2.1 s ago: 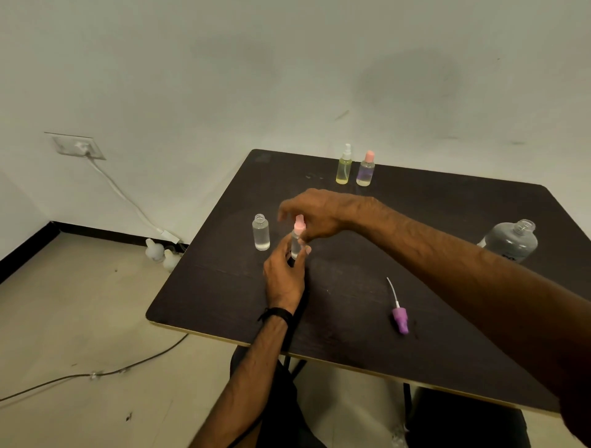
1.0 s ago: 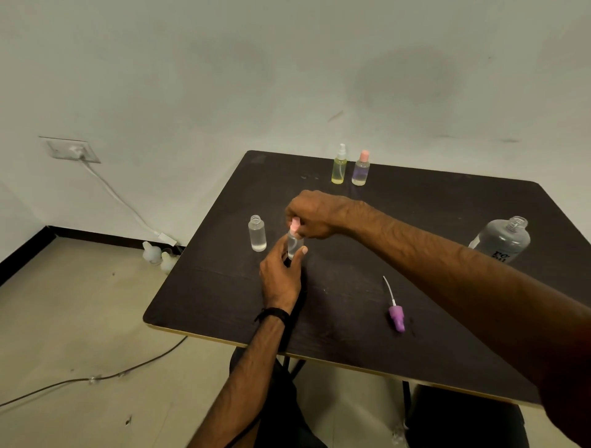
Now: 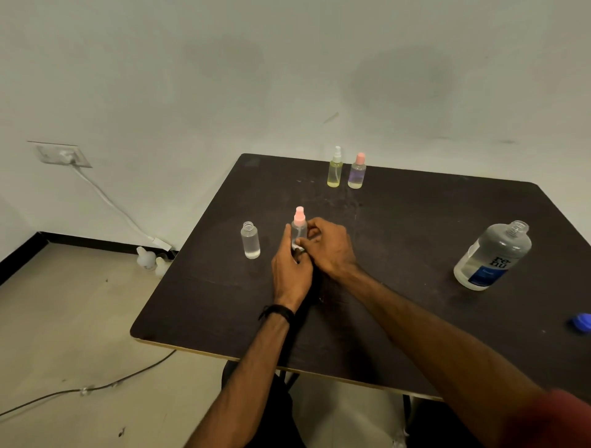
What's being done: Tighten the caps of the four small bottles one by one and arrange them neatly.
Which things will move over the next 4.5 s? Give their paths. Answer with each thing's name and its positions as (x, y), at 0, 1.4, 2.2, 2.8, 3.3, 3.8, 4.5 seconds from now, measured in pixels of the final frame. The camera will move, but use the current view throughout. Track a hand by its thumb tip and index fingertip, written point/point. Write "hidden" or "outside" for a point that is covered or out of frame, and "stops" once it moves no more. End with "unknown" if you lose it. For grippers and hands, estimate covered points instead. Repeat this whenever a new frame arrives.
small clear bottle with pink spray cap: (299, 230) (315, 167) stops
purple spray cap with tube: (395, 324) (395, 324) (393, 321) (323, 211) (255, 201) (250, 221) (249, 221)
left hand: (303, 249)/(290, 221) (310, 189)/(315, 190) (377, 329)/(383, 318) (263, 254)/(233, 238) (264, 244)/(250, 233) stops
right hand: (297, 240)/(302, 231) (329, 185)/(334, 182) (389, 325)/(404, 329) (317, 216)/(320, 206) (248, 204)/(246, 197) (248, 219)/(244, 218) (243, 237)/(241, 211)

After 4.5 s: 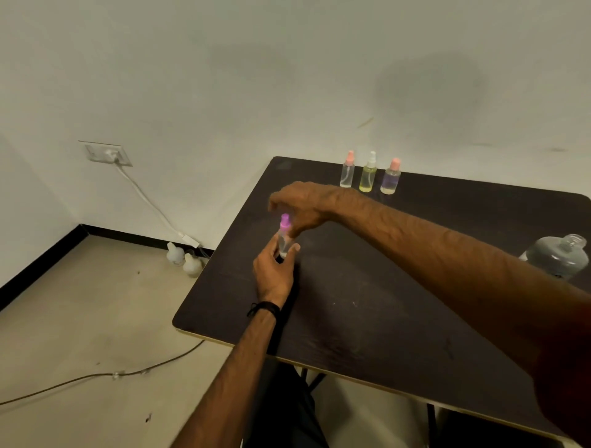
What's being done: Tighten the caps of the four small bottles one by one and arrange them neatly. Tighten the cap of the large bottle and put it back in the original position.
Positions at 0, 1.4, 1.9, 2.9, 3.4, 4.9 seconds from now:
small clear bottle for purple spray cap: (284, 242) (287, 244) (288, 245) (321, 181) (325, 167) (354, 173)
purple spray cap with tube: (285, 223) (288, 222) (289, 223) (321, 165) (327, 151) (355, 155)
left hand: (298, 244)/(290, 235) (301, 244)/(293, 237) (300, 245)/(289, 232) (317, 186)/(322, 180) (322, 178)/(321, 177) (577, 300)/(521, 240)
right hand: (281, 238)/(279, 213) (278, 232)/(283, 219) (285, 230)/(289, 226) (317, 182)/(316, 187) (316, 173)/(320, 175) outside

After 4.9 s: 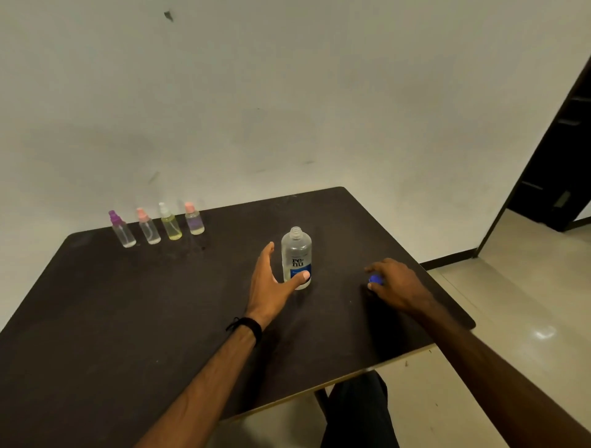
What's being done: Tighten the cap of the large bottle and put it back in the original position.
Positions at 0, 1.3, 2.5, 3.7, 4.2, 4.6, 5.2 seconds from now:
large clear bottle with blue label: (296, 259) (297, 260) (296, 261) (295, 260) (296, 260) (296, 256) (290, 212)
blue bottle cap: (375, 280) (295, 228) (295, 229) (294, 229) (296, 229) (296, 227) (289, 187)
left hand: (307, 273)/(271, 242) (307, 262)/(289, 241) (307, 261)/(290, 242) (307, 261)/(290, 241) (305, 265)/(290, 248) (298, 276)/(286, 252) (296, 234)/(283, 211)
right hand: (368, 286)/(367, 272) (295, 232)/(286, 224) (296, 238)/(287, 228) (290, 237)/(284, 223) (284, 247)/(294, 221) (295, 277)/(306, 253) (291, 229)/(297, 214)

